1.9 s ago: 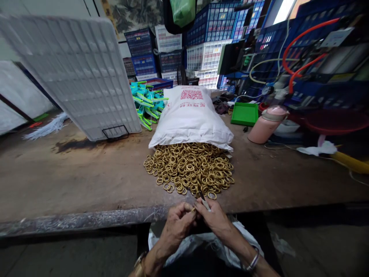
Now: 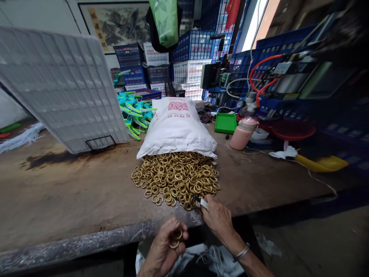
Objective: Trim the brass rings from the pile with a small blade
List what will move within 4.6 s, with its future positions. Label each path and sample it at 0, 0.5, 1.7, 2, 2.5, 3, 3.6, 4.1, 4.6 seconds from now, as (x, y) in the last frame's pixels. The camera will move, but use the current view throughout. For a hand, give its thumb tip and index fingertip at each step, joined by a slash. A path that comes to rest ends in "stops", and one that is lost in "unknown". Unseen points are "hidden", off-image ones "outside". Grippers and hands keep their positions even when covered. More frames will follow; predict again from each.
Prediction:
small blade with white handle: (201, 202) (200, 204) (207, 210) (210, 209) (213, 210) (201, 219) (199, 218) (207, 203) (199, 186)
handful of brass rings: (175, 238) (177, 235) (198, 221) (203, 217) (205, 218) (202, 215) (202, 218) (201, 220) (185, 232)
left hand: (178, 220)/(180, 226) (182, 216)/(183, 225) (200, 218)/(201, 224) (207, 216)/(205, 224) (204, 216)/(204, 225) (205, 216)/(200, 223) (202, 215)/(199, 223) (200, 218)/(201, 229) (186, 214)/(190, 219)
right hand: (206, 204)/(206, 204) (203, 207)/(203, 204) (201, 209)/(201, 216) (204, 208)/(201, 214) (207, 207)/(205, 216) (212, 226)/(203, 221) (211, 223)/(202, 219) (214, 208)/(206, 204) (205, 191)/(201, 186)

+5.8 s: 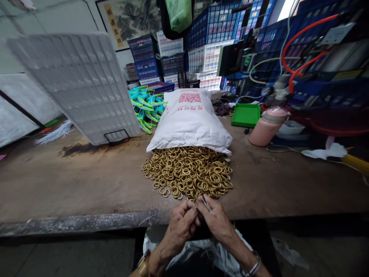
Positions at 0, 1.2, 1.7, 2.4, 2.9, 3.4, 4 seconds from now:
small blade with white handle: (206, 204) (200, 210) (189, 210) (201, 202) (199, 203) (201, 200) (198, 203)
handful of brass rings: (194, 208) (171, 221) (164, 216) (187, 206) (187, 207) (188, 210) (187, 210)
left hand: (197, 207)/(197, 216) (173, 202)/(176, 211) (166, 200)/(167, 206) (185, 202)/(186, 204) (187, 204)/(188, 209) (185, 208)/(188, 217) (185, 208)/(187, 221)
right hand: (196, 200)/(196, 207) (210, 215)/(202, 209) (203, 212)/(194, 209) (190, 203)/(193, 210) (189, 202)/(193, 212) (191, 201)/(196, 212) (187, 203)/(189, 209)

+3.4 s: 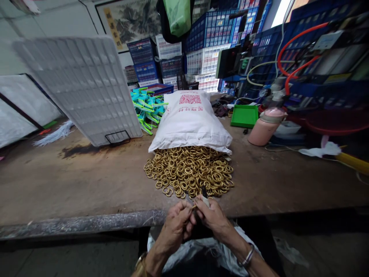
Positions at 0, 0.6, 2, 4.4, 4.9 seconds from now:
small blade with white handle: (205, 198) (202, 201) (212, 202) (206, 202) (212, 208)
handful of brass rings: (193, 208) (192, 208) (170, 246) hidden hidden
left hand: (190, 205)/(193, 215) (190, 206)/(192, 218) (175, 230)/(173, 231) (206, 222)/(203, 231) (200, 210)/(202, 220)
right hand: (195, 199)/(200, 210) (191, 201)/(194, 207) (213, 205)/(213, 197) (218, 209)/(212, 196) (203, 206)/(204, 211)

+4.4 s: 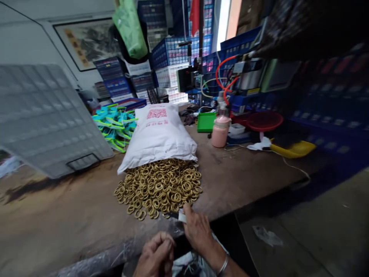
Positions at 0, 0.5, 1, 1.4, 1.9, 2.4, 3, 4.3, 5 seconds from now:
small blade with white handle: (179, 216) (179, 224) (175, 222) (174, 226) (171, 237) (177, 200) (179, 200) (167, 229) (194, 207)
handful of brass rings: hidden (167, 228) (165, 233) (162, 233) (159, 238) hidden hidden (154, 231) (150, 251)
left hand: (170, 243)/(170, 253) (168, 229)/(171, 240) (164, 233)/(166, 241) (158, 232)/(162, 241) (157, 237)/(160, 247) (153, 235)/(161, 244) (153, 226)/(156, 231) (154, 227)/(155, 235) (152, 232)/(158, 242)
right hand: (190, 221)/(184, 208) (170, 225)/(173, 229) (167, 225)/(170, 228) (171, 230)/(170, 233) (179, 241)/(171, 240) (181, 201)/(180, 195) (179, 203)/(176, 201) (171, 231)/(166, 234) (194, 209)/(194, 209)

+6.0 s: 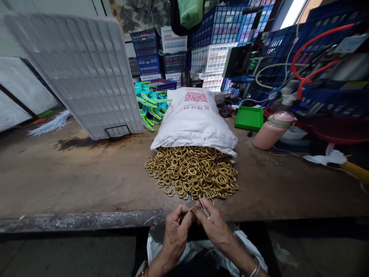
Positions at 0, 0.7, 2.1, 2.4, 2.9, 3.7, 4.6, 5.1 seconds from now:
small blade with white handle: (204, 209) (205, 211) (209, 207) (198, 214) (202, 206) (199, 214) (210, 198) (209, 197)
handful of brass rings: (191, 211) (191, 211) (185, 229) (189, 214) (189, 212) (188, 213) (178, 230) (181, 227)
left hand: (194, 212)/(192, 221) (187, 208)/(190, 221) (191, 213)/(191, 218) (188, 210)/(188, 220) (190, 212)/(190, 223) (184, 210)/(184, 221) (181, 211)/(185, 219) (184, 208)/(185, 216)
right hand: (194, 206)/(195, 211) (198, 207)/(198, 216) (213, 208)/(208, 206) (196, 214)/(194, 214) (192, 206)/(195, 217) (195, 213)/(192, 219) (209, 199)/(209, 199) (210, 199)/(207, 200)

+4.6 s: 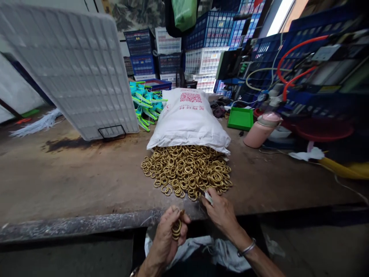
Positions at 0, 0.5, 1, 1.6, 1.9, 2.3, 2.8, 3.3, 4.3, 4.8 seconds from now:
small blade with white handle: (206, 195) (205, 195) (210, 196) (202, 202) (204, 201) (199, 207) (193, 211) (209, 197) (201, 203) (200, 202)
handful of brass rings: (176, 228) (180, 224) (195, 202) (193, 206) (192, 208) (191, 207) (187, 210) (182, 227) (189, 208) (189, 210)
left hand: (180, 208)/(183, 216) (182, 206)/(183, 213) (195, 197)/(196, 199) (194, 208)/(195, 214) (190, 205)/(192, 215) (189, 204)/(190, 211) (191, 206)/(190, 215) (183, 208)/(185, 217) (188, 206)/(190, 212) (187, 208)/(189, 216)
right hand: (205, 196)/(206, 196) (207, 196)/(204, 197) (198, 194)/(196, 198) (194, 199)/(196, 208) (194, 199)/(197, 209) (201, 208)/(196, 210) (204, 215)/(195, 210) (213, 199)/(209, 197) (192, 201)/(193, 207) (192, 201)/(193, 208)

